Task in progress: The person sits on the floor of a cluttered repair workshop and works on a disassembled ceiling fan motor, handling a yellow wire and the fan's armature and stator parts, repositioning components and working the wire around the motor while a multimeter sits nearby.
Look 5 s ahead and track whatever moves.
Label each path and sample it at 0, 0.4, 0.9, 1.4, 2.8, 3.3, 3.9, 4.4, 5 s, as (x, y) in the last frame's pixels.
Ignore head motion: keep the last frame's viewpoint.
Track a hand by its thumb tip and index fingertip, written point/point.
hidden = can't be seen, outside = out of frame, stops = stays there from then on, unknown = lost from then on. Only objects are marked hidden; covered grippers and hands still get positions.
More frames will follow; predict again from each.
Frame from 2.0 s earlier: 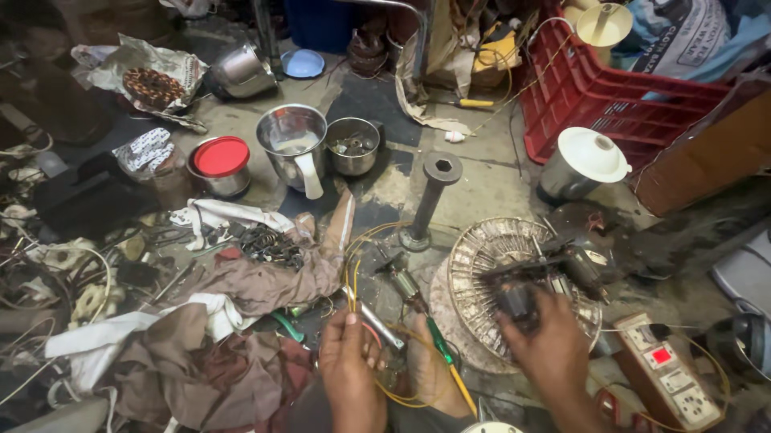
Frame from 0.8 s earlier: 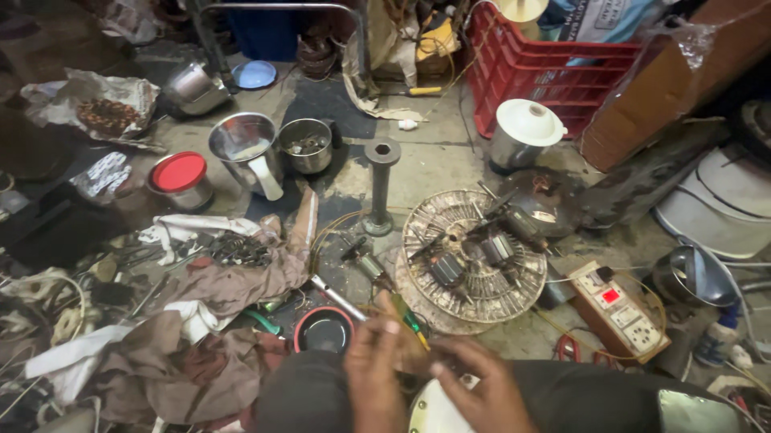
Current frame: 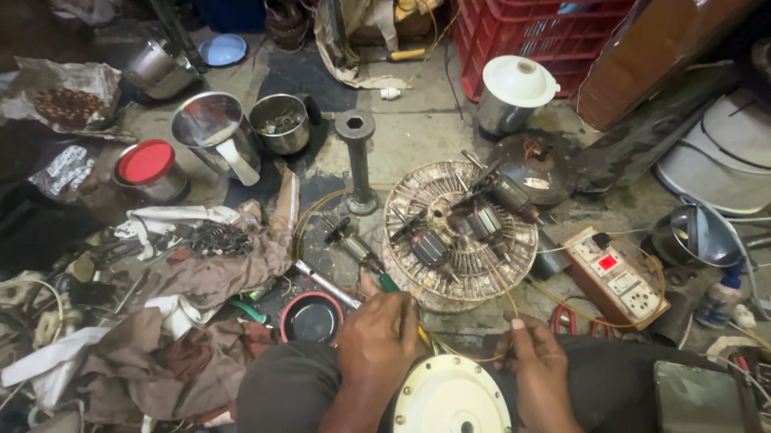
yellow test wire: (472, 358) (471, 364) (471, 360) (482, 372) (481, 381) (484, 379) stops
left hand: (411, 310)/(407, 302) (386, 287)/(380, 276) (388, 287)/(382, 279) (392, 290)/(386, 281) (391, 296)/(386, 287) (390, 293)/(386, 285) (392, 295)/(385, 283) (406, 307)/(396, 308) (412, 309)/(402, 308)
right hand: (516, 326)/(507, 316) (499, 332)/(499, 313) (493, 319)/(492, 303) (509, 344)/(505, 329) (505, 343)/(502, 328) (517, 341)/(512, 334) (512, 330)/(507, 325) (507, 329)/(502, 323) (516, 328)/(511, 325)

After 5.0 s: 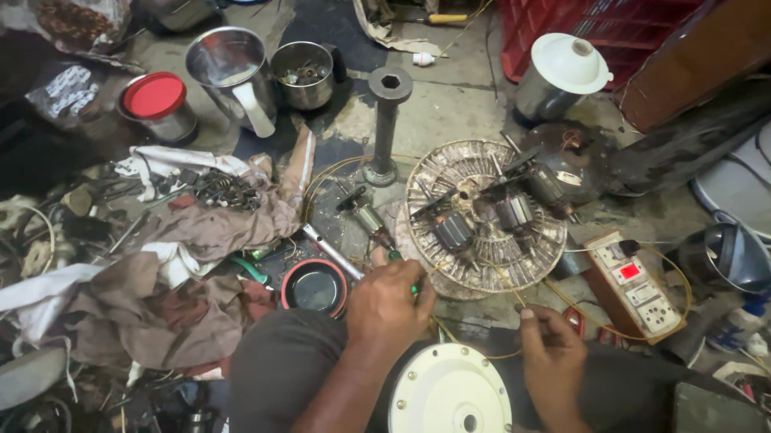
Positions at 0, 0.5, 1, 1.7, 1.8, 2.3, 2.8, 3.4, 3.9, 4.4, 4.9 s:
right hand: (527, 315)/(522, 312) (538, 316)/(534, 332) (518, 308)/(522, 329) (513, 300)/(516, 321) stops

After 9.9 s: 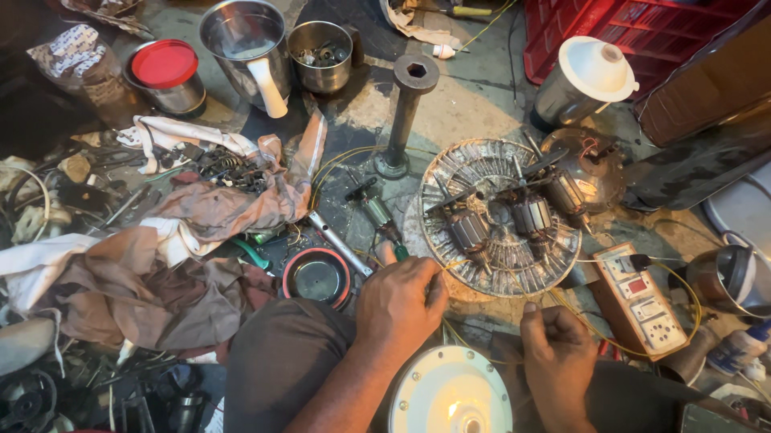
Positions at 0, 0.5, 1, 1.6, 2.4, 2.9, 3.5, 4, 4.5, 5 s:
yellow test wire: (494, 361) (494, 361) (493, 362) (493, 360) (492, 360) (493, 359) (492, 358) (447, 328) (389, 293) (389, 292)
left hand: (441, 280)/(432, 278) (441, 280)/(432, 279) (441, 279)/(432, 279) (442, 280)/(432, 278) (441, 280)/(432, 278) (440, 279)/(431, 279) (442, 279)/(432, 277) (413, 261)/(410, 263) (377, 246)/(385, 244) (377, 241)/(382, 241)
right hand: (532, 307)/(529, 330) (530, 311)/(529, 331) (524, 315)/(525, 335) (530, 312)/(530, 330) (525, 310)/(523, 329) (530, 307)/(526, 327) (530, 305)/(526, 328) (511, 312)/(508, 321) (440, 265)/(456, 249) (477, 225)/(484, 211)

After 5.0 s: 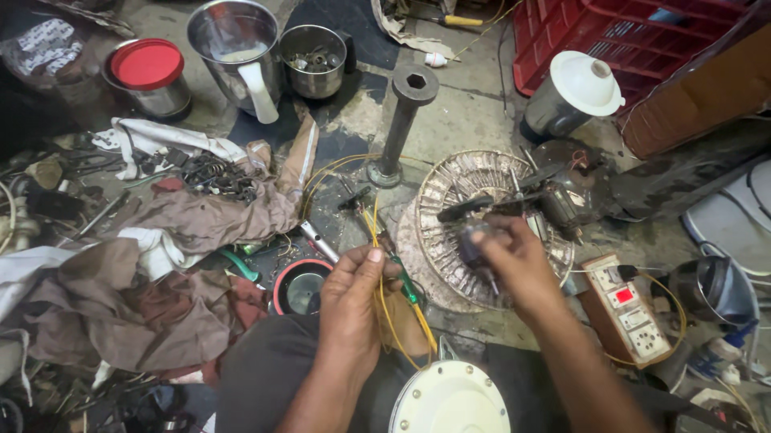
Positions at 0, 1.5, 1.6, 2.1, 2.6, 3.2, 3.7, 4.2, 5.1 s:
yellow test wire: (387, 307) (439, 271) (449, 276) (491, 382) (485, 390) (490, 389) (493, 385) (494, 383) (500, 382)
left hand: (374, 255)/(380, 253) (433, 293)/(432, 288) (441, 300)/(439, 294) (430, 288)/(425, 281) (426, 289)/(419, 284) (428, 288)/(421, 286) (427, 292)/(420, 286) (445, 308)/(430, 312) (452, 308)/(441, 306)
right hand: (475, 237)/(480, 222) (424, 338)/(423, 328) (425, 337)/(426, 335) (544, 347)/(540, 355) (516, 355)/(514, 362) (524, 350)/(521, 357) (525, 338)/(526, 348) (530, 336)/(531, 348) (541, 340)/(542, 355)

